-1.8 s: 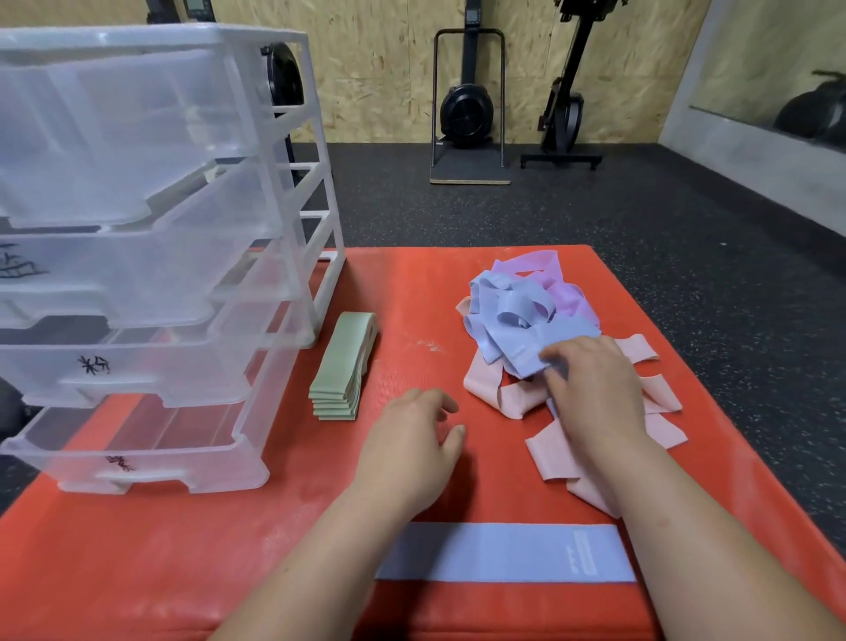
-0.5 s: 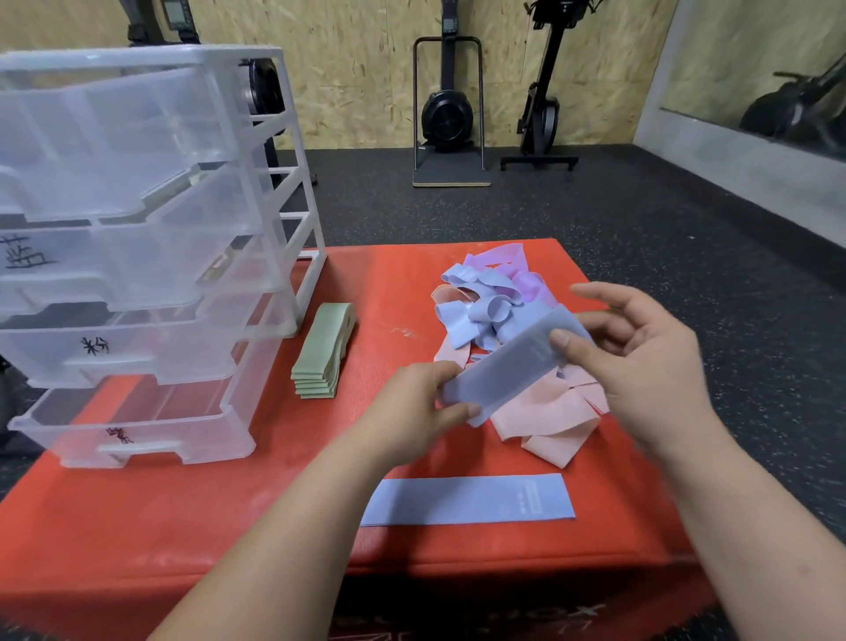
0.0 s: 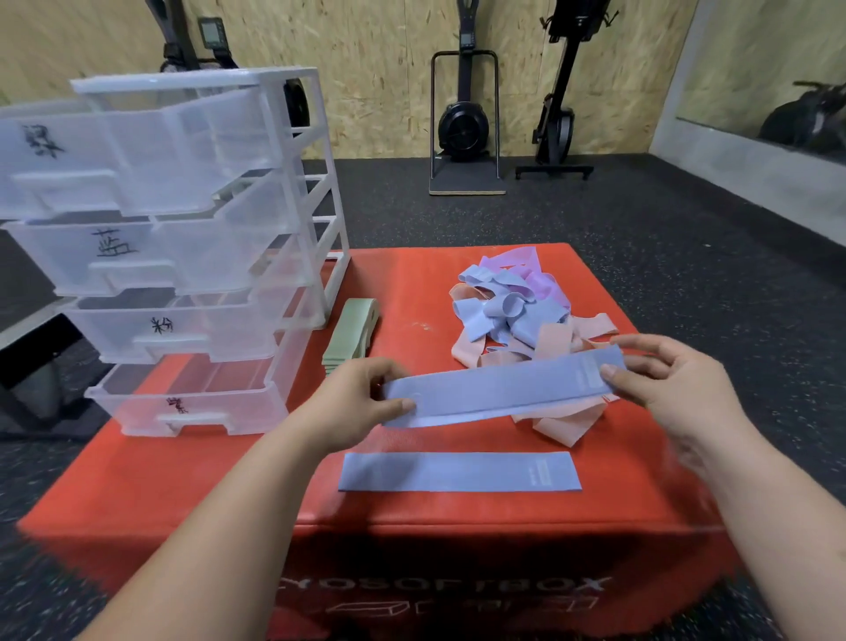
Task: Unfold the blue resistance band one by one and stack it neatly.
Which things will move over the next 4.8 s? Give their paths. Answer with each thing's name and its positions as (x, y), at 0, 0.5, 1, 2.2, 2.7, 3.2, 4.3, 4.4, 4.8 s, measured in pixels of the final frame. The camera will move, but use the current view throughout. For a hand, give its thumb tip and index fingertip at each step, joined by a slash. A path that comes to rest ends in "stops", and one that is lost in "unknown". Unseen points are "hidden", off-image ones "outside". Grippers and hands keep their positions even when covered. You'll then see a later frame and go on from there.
blue resistance band: (502, 389) (466, 458) (458, 473) (466, 465) stops
blue resistance band: hidden hidden (534, 330) (525, 314) (546, 286) (467, 346) (469, 330) (471, 332) (470, 415)
left hand: (410, 404)/(410, 394) (353, 445)/(363, 443) (359, 470)/(369, 445) (450, 384)/(457, 368) (457, 365)/(465, 350) (447, 346)/(465, 338) (382, 311)/(385, 312) (376, 315)/(379, 318) (365, 411)/(354, 394)
right hand: (603, 376)/(610, 342) (577, 451)/(567, 424) (552, 482)/(546, 454) (531, 334)/(521, 328) (574, 269)/(575, 247) (492, 354)/(476, 345) (566, 364)/(554, 345) (574, 367)/(561, 346) (579, 408)/(570, 377)

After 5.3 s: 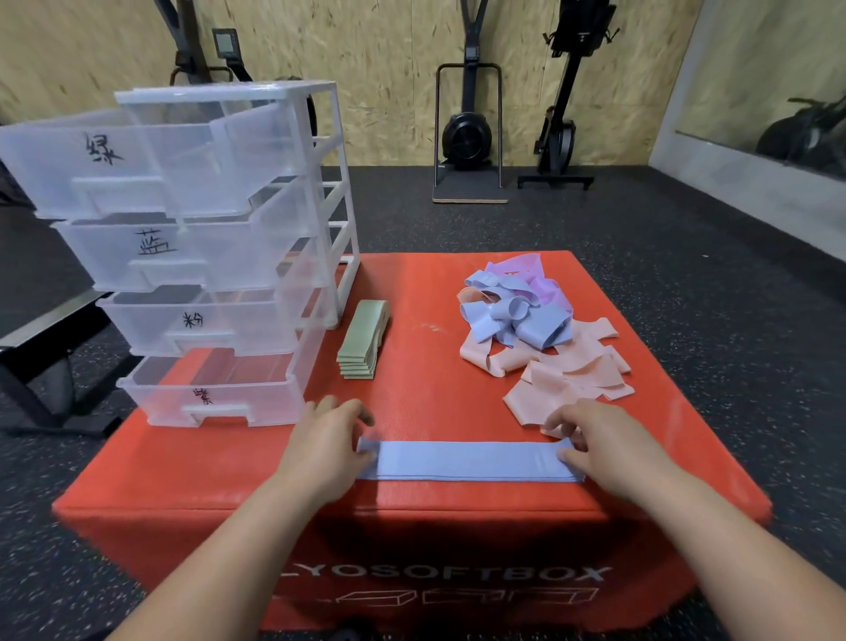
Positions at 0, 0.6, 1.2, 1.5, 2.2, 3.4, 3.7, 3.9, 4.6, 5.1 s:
blue resistance band: (492, 321) (492, 321) (492, 321) (484, 319) (491, 323) (494, 312) (526, 311) (541, 309) (497, 404) (467, 461)
left hand: (367, 451)/(371, 425) (390, 479)/(402, 429) (449, 398)/(448, 372) (456, 383)/(454, 360) (468, 332)/(469, 324) (479, 356)/(475, 350) (464, 366)/(464, 363) (451, 355)/(453, 356) (403, 381)/(402, 377) (368, 440)/(369, 435)
right hand: (563, 455)/(548, 431) (550, 486)/(530, 438) (491, 358)/(490, 330) (480, 341)/(489, 334) (481, 324)/(479, 307) (501, 297)/(498, 290) (565, 278)/(565, 275) (603, 280)/(604, 278) (587, 401)/(593, 397) (552, 453)/(553, 434)

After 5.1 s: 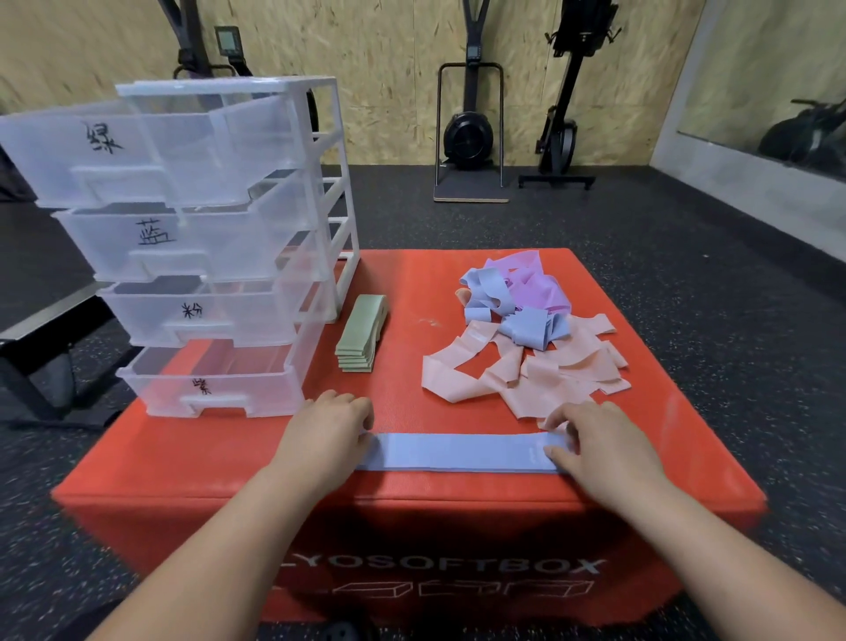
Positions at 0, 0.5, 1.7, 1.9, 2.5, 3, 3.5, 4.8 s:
blue resistance band: (531, 328) (531, 328) (531, 328) (526, 322) (522, 310) (501, 338) (487, 347) (485, 350)
left hand: (365, 432)/(366, 426) (387, 475)/(404, 422) (450, 386)/(461, 350) (456, 371)/(462, 338) (470, 345)/(471, 313) (458, 326)/(460, 310) (472, 329)/(470, 327) (385, 337)/(386, 331)
right hand: (547, 445)/(549, 427) (549, 477)/(529, 426) (525, 354)/(526, 341) (519, 348)/(525, 339) (538, 296)/(541, 276) (524, 329)/(519, 311) (486, 348)/(478, 334) (580, 353)/(580, 331)

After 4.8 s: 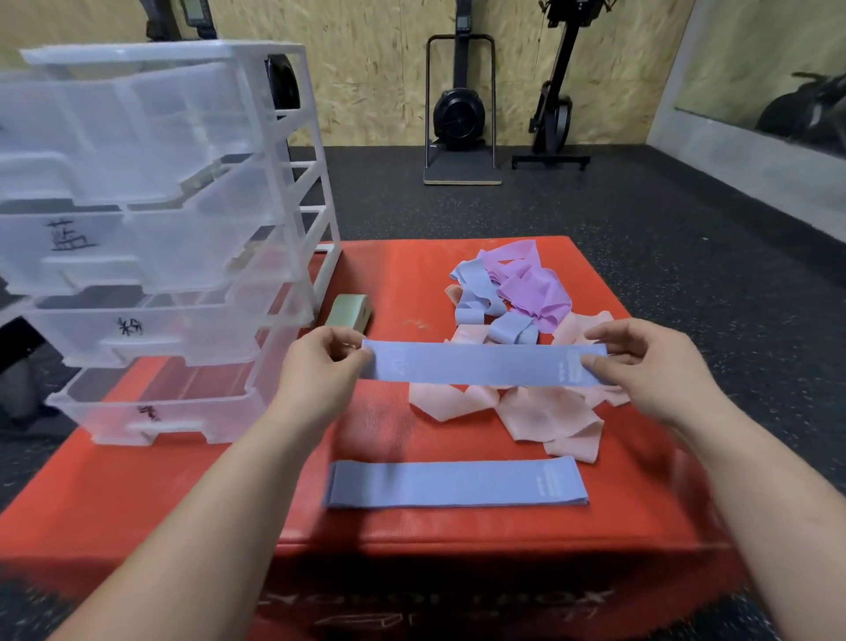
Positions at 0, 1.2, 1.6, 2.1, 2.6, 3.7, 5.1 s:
blue resistance band: (478, 363) (462, 487) (462, 488) (470, 481) stops
blue resistance band: (513, 328) (513, 328) (513, 328) (513, 328) (512, 328) (494, 366) (483, 356)
left hand: (362, 351)/(364, 344) (375, 514)/(386, 438) (374, 507)/(391, 441) (424, 440)/(424, 387) (444, 376)/(442, 345) (479, 366)/(475, 323) (471, 343)/(470, 331)
right hand: (587, 367)/(588, 341) (548, 514)/(525, 452) (543, 504)/(521, 450) (535, 420)/(530, 385) (496, 357)/(500, 341) (504, 329)/(500, 314) (490, 331)/(485, 308)

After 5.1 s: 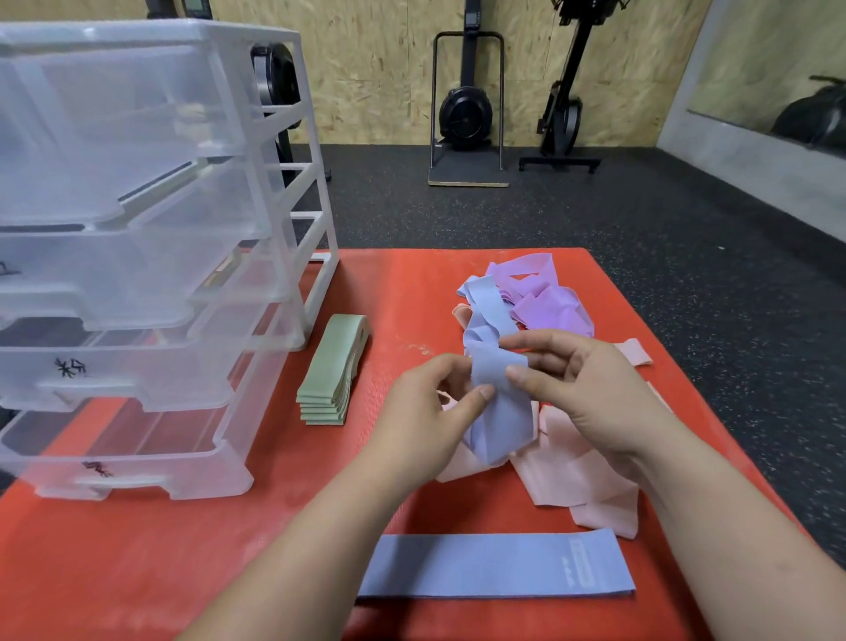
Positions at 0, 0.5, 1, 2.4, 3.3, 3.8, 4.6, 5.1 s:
blue resistance band: (500, 400) (484, 418) (459, 373) (471, 566) (466, 567) (478, 565) stops
blue resistance band: (488, 309) (488, 309) (488, 309) (488, 309) (488, 309) (488, 309) (485, 318) (518, 302)
left hand: (487, 388)/(485, 373) (485, 374)/(484, 377) (386, 322)/(391, 318) (318, 538)/(325, 527) (366, 599)/(390, 512) (404, 556)/(406, 466) (453, 417)/(440, 370) (447, 408)/(433, 365)
right hand: (511, 378)/(505, 348) (497, 387)/(508, 348) (521, 427)/(519, 400) (598, 541)/(594, 520) (555, 600)/(526, 523) (539, 559)/(527, 484) (457, 370)/(467, 361) (563, 306)/(563, 289)

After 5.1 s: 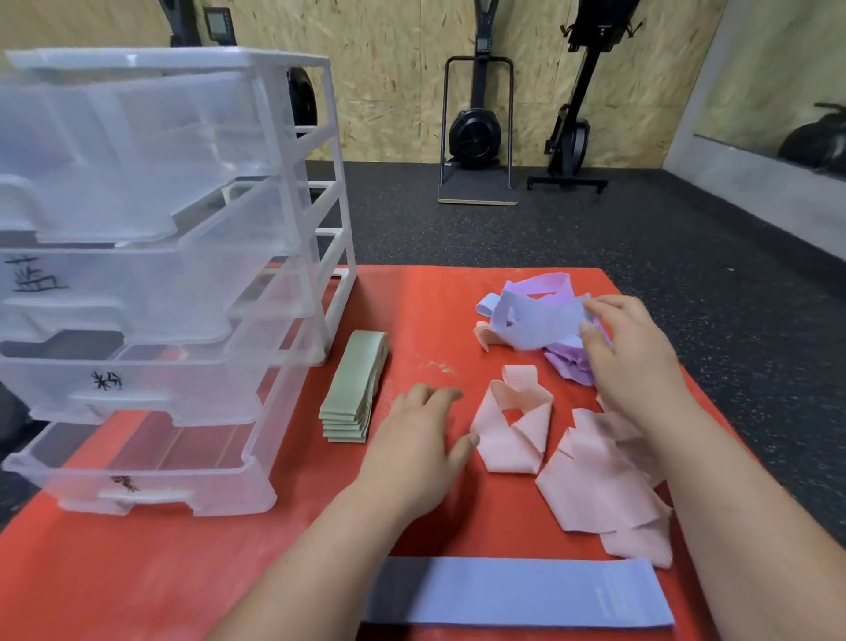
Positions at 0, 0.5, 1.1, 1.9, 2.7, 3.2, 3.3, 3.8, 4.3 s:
blue resistance band: (539, 321) (552, 421) (551, 434) (535, 428) (520, 398) (537, 422) (538, 435) (523, 584) (511, 622)
left hand: (474, 428)/(459, 384) (492, 463)/(489, 421) (515, 475)/(514, 459) (516, 412)/(514, 406) (406, 357)/(412, 356) (400, 386)/(400, 392) (396, 397)/(393, 402) (372, 510)/(368, 497) (367, 548)/(362, 516)
right hand: (590, 328)/(589, 310) (587, 452)/(575, 407) (546, 490)/(539, 460) (536, 420)/(538, 385) (604, 426)/(599, 414) (643, 423)/(642, 401) (649, 437)/(648, 414) (659, 544)/(666, 512) (624, 580)/(627, 543)

